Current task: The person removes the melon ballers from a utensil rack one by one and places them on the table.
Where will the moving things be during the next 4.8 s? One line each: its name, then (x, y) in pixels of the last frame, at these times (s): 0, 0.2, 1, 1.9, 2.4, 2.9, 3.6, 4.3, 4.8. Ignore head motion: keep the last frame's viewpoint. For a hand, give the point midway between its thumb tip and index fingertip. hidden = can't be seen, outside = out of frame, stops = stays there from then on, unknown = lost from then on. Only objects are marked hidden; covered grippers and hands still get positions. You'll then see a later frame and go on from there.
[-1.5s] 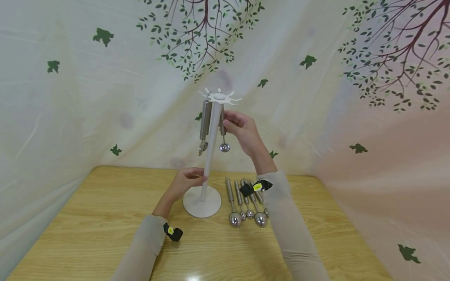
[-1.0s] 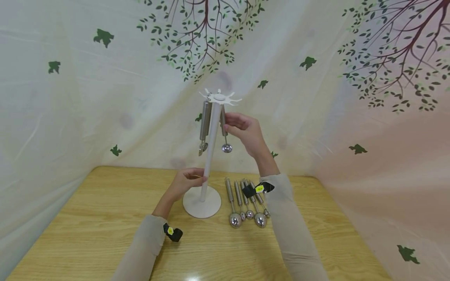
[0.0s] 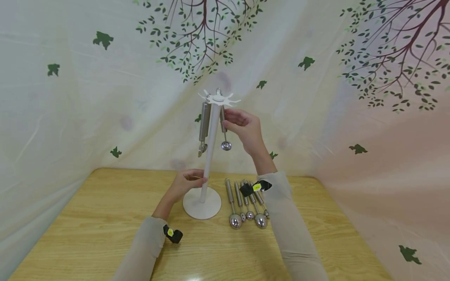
steel melon baller: (224, 126) (224, 123) (231, 134) (254, 161) (264, 175) (270, 189) (269, 195) (267, 197) (266, 197)
right hand: (225, 118) (225, 116) (233, 129) (255, 155) (266, 169) (269, 182) (269, 188) (267, 191) (266, 192)

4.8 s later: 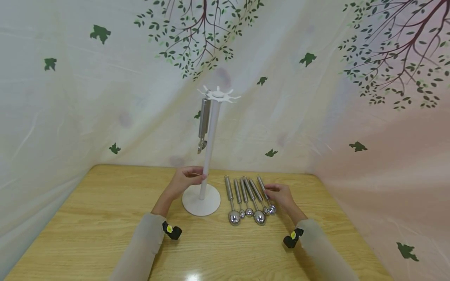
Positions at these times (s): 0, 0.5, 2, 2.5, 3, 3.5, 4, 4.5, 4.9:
right hand: (265, 189) (264, 190) (266, 190) (258, 167) (232, 150) (215, 140) (208, 133) (208, 130) (209, 129)

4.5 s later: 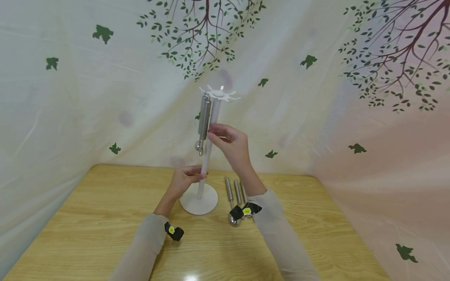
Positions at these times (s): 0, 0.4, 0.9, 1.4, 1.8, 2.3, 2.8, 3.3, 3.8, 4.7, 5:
steel melon baller: (205, 128) (206, 128) (207, 127) (205, 128) (206, 129) (206, 130) (206, 130) (204, 127) (207, 146) (234, 169) (244, 174)
right hand: (210, 131) (210, 129) (210, 127) (207, 126) (207, 126) (207, 127) (207, 125) (205, 124) (208, 141) (233, 165) (244, 168)

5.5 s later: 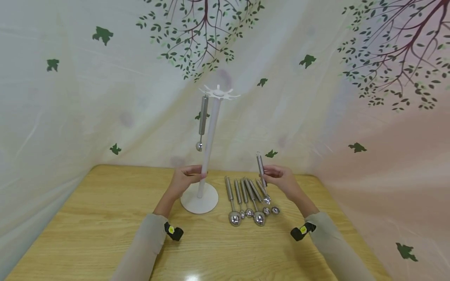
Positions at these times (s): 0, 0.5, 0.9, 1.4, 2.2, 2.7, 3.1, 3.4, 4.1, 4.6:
steel melon baller: (263, 178) (276, 185) (280, 191) (278, 193) (274, 194) stops
right hand: (262, 173) (275, 178) (279, 183) (277, 186) (273, 188) (271, 188) (270, 190) (271, 190) (273, 191) (273, 185)

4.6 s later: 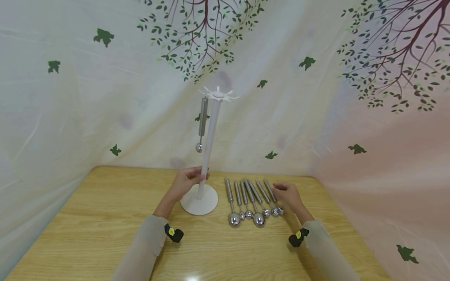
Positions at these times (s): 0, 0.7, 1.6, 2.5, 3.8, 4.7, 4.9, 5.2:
steel melon baller: (202, 125) (202, 125) (202, 125) (201, 127) (202, 130) (200, 137) (207, 143) (222, 152)
right hand: (273, 187) (247, 159) (212, 130) (202, 126) (203, 128) (201, 134) (208, 140) (222, 149)

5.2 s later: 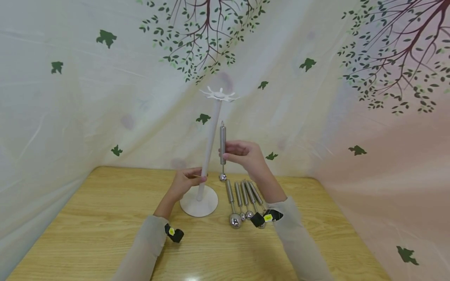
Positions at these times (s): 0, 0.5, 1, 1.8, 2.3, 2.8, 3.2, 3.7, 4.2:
steel melon baller: (223, 153) (245, 165) (264, 176) (282, 186) (284, 189) (284, 193) (282, 194) stops
right hand: (223, 150) (245, 164) (264, 172) (282, 181) (284, 184) (283, 187) (282, 188) (279, 191) (279, 192)

